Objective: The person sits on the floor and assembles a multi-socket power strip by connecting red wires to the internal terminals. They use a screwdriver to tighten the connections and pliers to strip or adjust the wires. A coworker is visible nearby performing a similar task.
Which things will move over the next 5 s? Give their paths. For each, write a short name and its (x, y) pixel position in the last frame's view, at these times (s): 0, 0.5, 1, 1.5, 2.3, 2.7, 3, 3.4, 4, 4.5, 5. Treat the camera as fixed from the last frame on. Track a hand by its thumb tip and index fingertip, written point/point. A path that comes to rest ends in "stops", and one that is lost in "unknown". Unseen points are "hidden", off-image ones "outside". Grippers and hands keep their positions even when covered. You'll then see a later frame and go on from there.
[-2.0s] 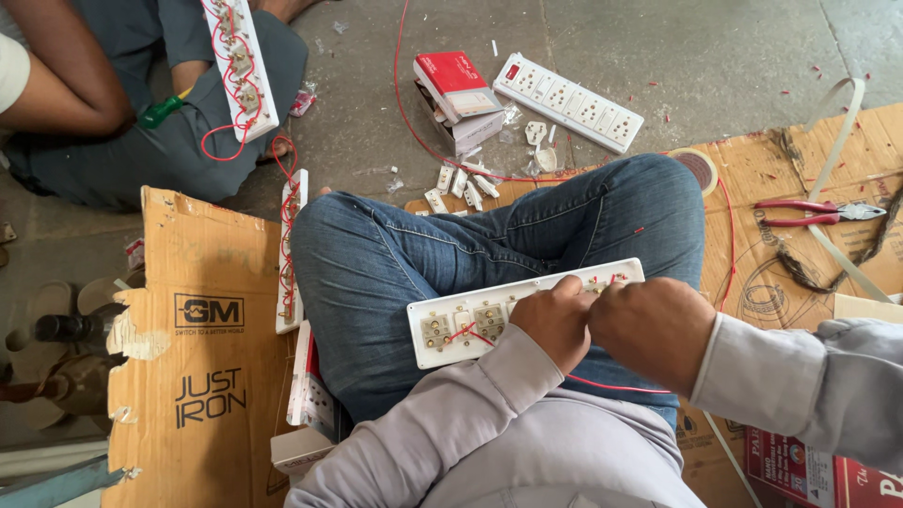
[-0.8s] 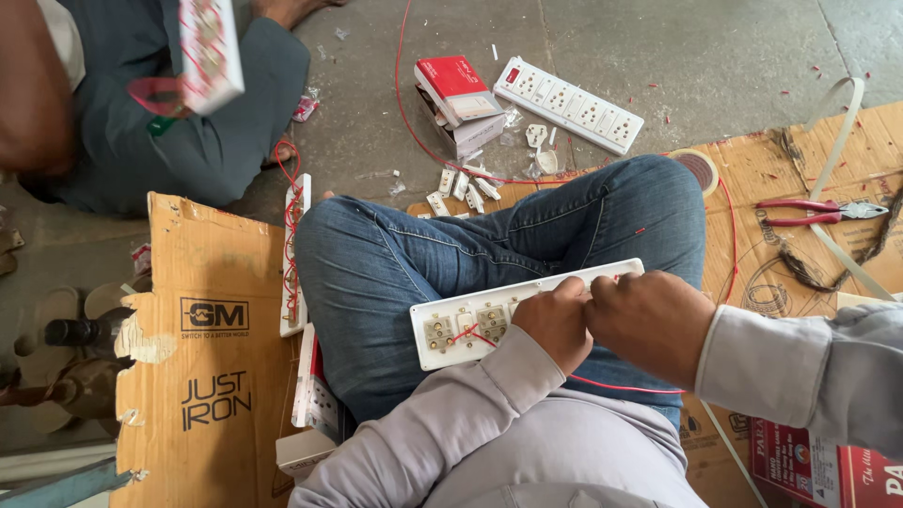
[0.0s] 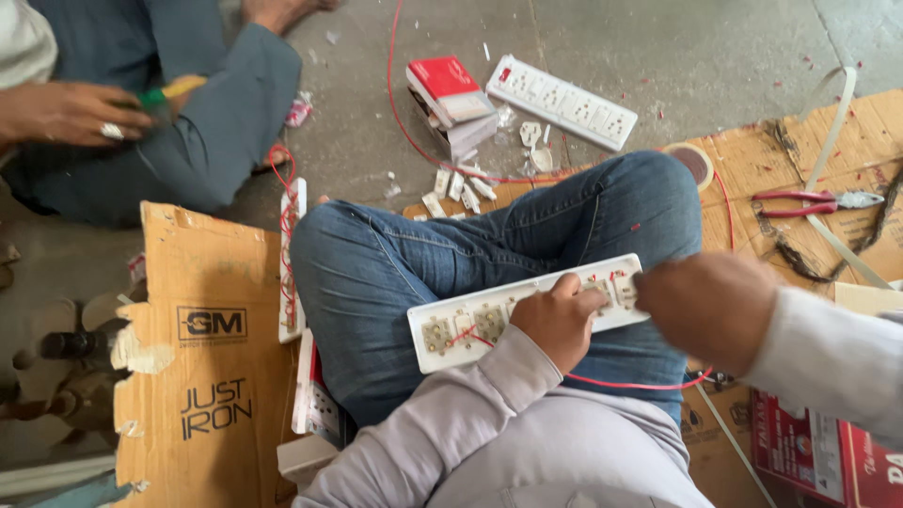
white open power strip panel: (519, 309) (519, 300) (541, 293) (540, 298) (553, 329) (548, 328) stops
small yellow screwdriver: hidden (653, 303) (601, 316) (600, 314) (608, 341) (612, 352) (614, 358) stops
left hand: (591, 313)/(599, 307) (578, 313)/(590, 287) (578, 323)/(590, 291) (583, 323)/(592, 319) (601, 345)/(594, 327) (593, 348)/(588, 341) (586, 348)/(587, 330) (577, 348)/(590, 324) (573, 342)/(583, 336) (573, 340)/(579, 331) (571, 338)/(577, 329)
right hand: (654, 308)/(649, 296) (645, 321)/(642, 310) (597, 324)/(592, 305) (595, 327)/(591, 309) (600, 343)/(599, 328) (605, 353)/(596, 334) stops

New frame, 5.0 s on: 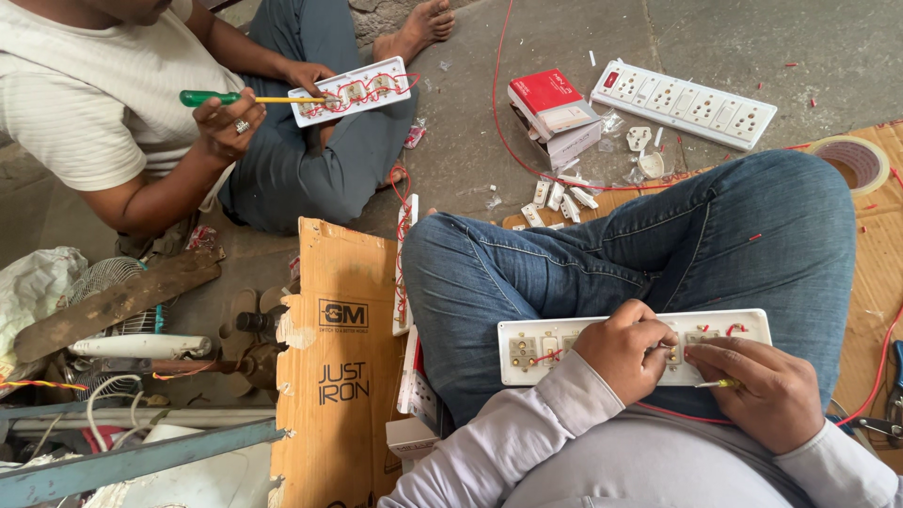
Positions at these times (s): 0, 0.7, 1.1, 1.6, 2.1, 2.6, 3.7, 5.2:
white open power strip panel: (635, 344) (634, 343) (633, 344) (633, 342) (614, 340) (616, 341) (618, 344) (658, 287)
small yellow screwdriver: (724, 382) (722, 381) (718, 382) (717, 381) (701, 368) (675, 370) (669, 372) (715, 280)
left hand: (663, 352)/(670, 343) (682, 373)/(674, 347) (682, 363)/(677, 346) (675, 356)/(673, 347) (661, 357)/(667, 348) (653, 363)/(662, 358) (650, 370)/(661, 358) (635, 289)/(607, 262)
right hand: (716, 376)/(692, 347) (708, 375)/(690, 346) (705, 376)/(690, 346) (708, 376)/(689, 344) (689, 369)/(681, 346) (678, 376)/(677, 355) (676, 383)/(674, 366) (686, 298)/(679, 279)

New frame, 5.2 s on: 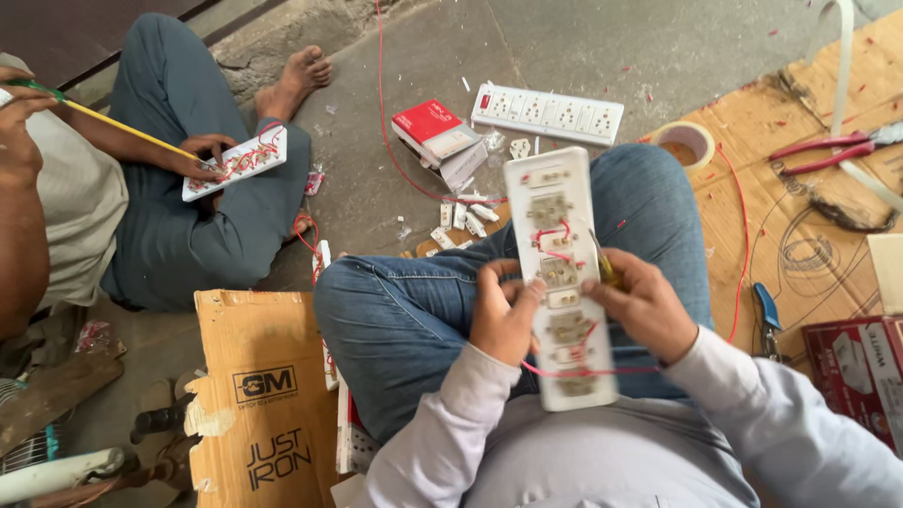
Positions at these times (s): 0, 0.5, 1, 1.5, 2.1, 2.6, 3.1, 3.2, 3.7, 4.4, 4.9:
white open power strip panel: (560, 279) (556, 348) (562, 359) (567, 355) (569, 355) (565, 357) (568, 358) (569, 358) (563, 373) (459, 349) (471, 343)
small yellow screwdriver: (604, 262) (539, 311) (545, 373) (538, 366) (534, 374) (533, 383) (534, 381) (536, 380) (636, 302) (517, 380) (504, 385)
left hand: (540, 286)/(513, 267) (533, 386)/(513, 370) (509, 381)/(506, 375) (513, 356)/(512, 352) (501, 360)/(506, 343) (505, 365)/(505, 356) (507, 369)/(506, 359) (508, 369)/(507, 359) (535, 341)/(530, 338) (458, 382)/(453, 359) (484, 405)/(484, 383)
right hand: (584, 284)/(576, 269) (549, 329)/(531, 319) (530, 372)/(524, 363) (534, 355)/(524, 348) (530, 366)/(524, 355) (535, 374)/(518, 358) (532, 371)/(519, 359) (529, 369)/(521, 360) (634, 342)/(623, 306) (535, 389)/(524, 375) (529, 398)/(517, 386)

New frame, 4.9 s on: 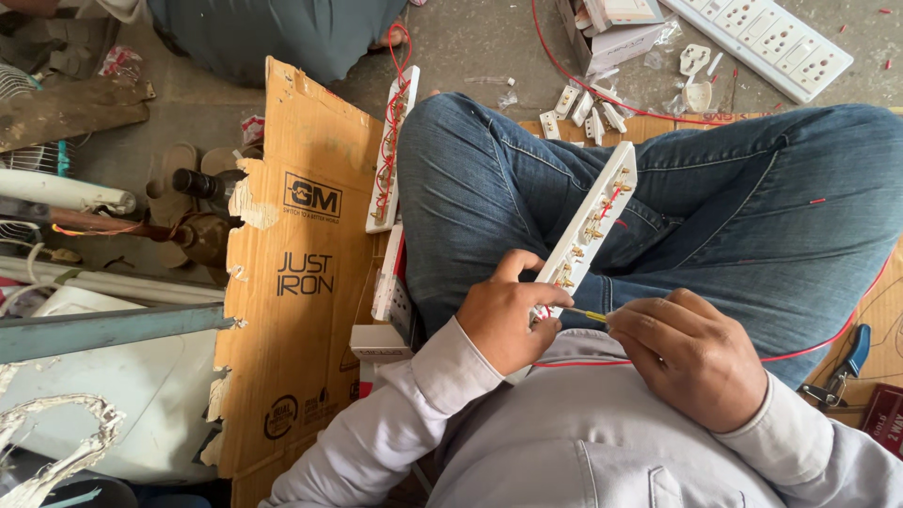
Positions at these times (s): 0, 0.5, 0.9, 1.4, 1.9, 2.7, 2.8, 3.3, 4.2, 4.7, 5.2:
white open power strip panel: (571, 257) (570, 261) (567, 262) (568, 261) (568, 262) (566, 262) (565, 262) (576, 260) (577, 259) (573, 260) (608, 234)
small yellow screwdriver: (597, 316) (600, 319) (613, 328) (611, 325) (614, 329) (598, 323) (605, 327) (581, 324) (596, 322) (595, 328) (659, 249)
left hand: (558, 324)/(568, 304) (558, 324)/(566, 304) (559, 324)/(564, 304) (558, 323)/(564, 301) (557, 324)/(564, 304) (556, 323)/(562, 298) (556, 323)/(561, 293) (563, 325)/(569, 271) (558, 319)/(573, 277) (552, 321)/(572, 265) (566, 285)/(536, 212)
right hand: (620, 340)/(615, 324) (618, 339)/(617, 326) (611, 342)/(619, 312) (615, 341)/(624, 325) (608, 345)/(624, 318) (605, 343)/(616, 322) (606, 344)/(616, 321) (599, 346)/(598, 326) (613, 352)/(609, 325) (607, 333)/(599, 331) (629, 264)/(630, 260)

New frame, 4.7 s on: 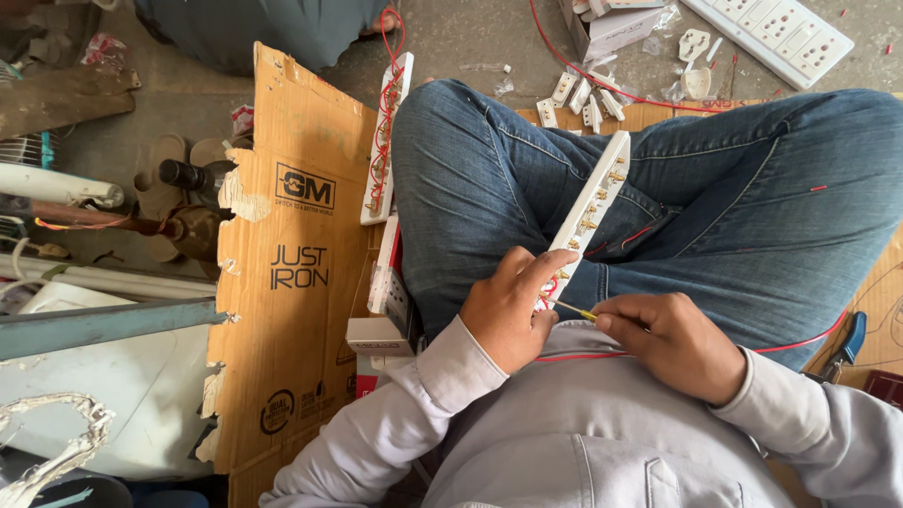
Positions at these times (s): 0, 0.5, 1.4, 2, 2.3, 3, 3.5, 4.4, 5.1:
white open power strip panel: (571, 247) (597, 222) (736, 233) (732, 233) (726, 247) (627, 302) stops
small yellow screwdriver: (590, 316) (653, 236) (771, 179) (762, 183) (743, 194) (690, 220) (724, 280) (700, 255) (696, 292)
short red wire piece: hidden hidden hidden hidden hidden (602, 317) (597, 251) (653, 280) (653, 325)
left hand: (548, 310)/(569, 253) (562, 273)/(531, 201) (619, 227)/(620, 226) (631, 221)/(642, 210) (599, 195)/(608, 181) (565, 307)/(578, 298) (557, 253)/(575, 243) (646, 276)/(651, 268) (646, 314)/(646, 314)
right hand: (602, 320)/(594, 319) (623, 252)/(625, 248) (757, 209)/(752, 190) (746, 217)/(726, 199) (733, 226)/(707, 205) (643, 254)/(629, 258) (667, 260)/(666, 238) (655, 287)/(644, 291) (635, 338)/(652, 338)

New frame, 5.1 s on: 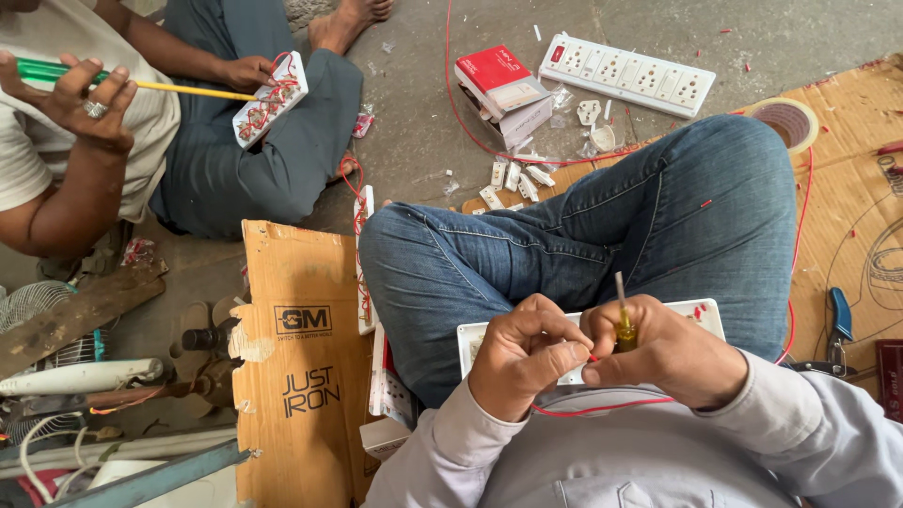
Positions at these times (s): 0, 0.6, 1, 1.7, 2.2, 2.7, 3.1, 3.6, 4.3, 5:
small yellow screwdriver: (624, 319) (638, 344) (655, 370) (647, 346) (669, 334) (645, 354) (645, 348) (625, 316) (561, 365) (530, 391)
short red wire piece: (593, 358) (590, 370) (597, 374) (593, 362) (606, 357) (585, 366) (583, 371) (579, 352) (537, 379) (518, 389)
left hand: (577, 352)/(576, 351) (569, 383)/(581, 356) (578, 377)/(585, 366) (575, 376)/(573, 357) (573, 377)/(575, 372) (563, 381)/(569, 373) (562, 384)/(568, 377) (545, 373)/(549, 365) (502, 404)/(484, 367) (502, 403)/(500, 389)
right hand: (586, 374)/(604, 370) (592, 384)/(607, 381) (601, 391)/(611, 383) (594, 375)/(600, 371) (617, 364)/(613, 361) (604, 370)/(601, 373) (598, 367)/(596, 372) (576, 364)/(578, 359) (552, 384)/(543, 368) (538, 394)/(533, 383)

